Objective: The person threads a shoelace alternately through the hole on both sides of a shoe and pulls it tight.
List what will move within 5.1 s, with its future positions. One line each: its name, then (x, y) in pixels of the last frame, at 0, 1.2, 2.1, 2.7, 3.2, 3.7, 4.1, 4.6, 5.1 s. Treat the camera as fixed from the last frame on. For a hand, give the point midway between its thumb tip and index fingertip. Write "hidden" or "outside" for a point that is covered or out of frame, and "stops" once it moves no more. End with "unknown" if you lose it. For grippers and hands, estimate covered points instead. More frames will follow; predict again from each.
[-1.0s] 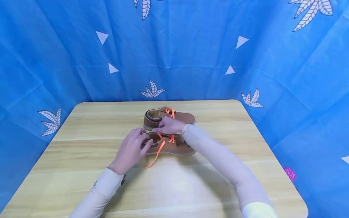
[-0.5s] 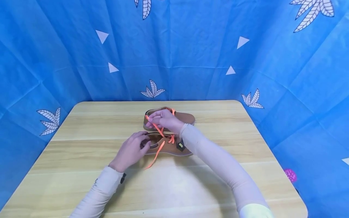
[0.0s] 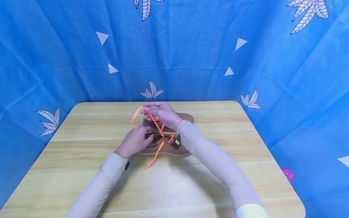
left hand: (152, 135) (161, 133) (161, 134) (162, 131) (151, 119) (125, 111) (128, 131) (160, 132) (157, 130)
right hand: (141, 108) (167, 137) (163, 137) (164, 136) (173, 144) stops

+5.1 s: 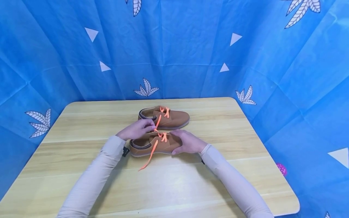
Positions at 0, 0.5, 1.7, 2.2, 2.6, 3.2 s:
brown leather shoe: (159, 145) (159, 145) (159, 144) (162, 143) (163, 139) (162, 133)
left hand: (152, 129) (150, 126) (141, 126) (136, 148) (137, 143) (137, 136)
right hand: (168, 143) (169, 143) (173, 141) (182, 142) (183, 137) (181, 132)

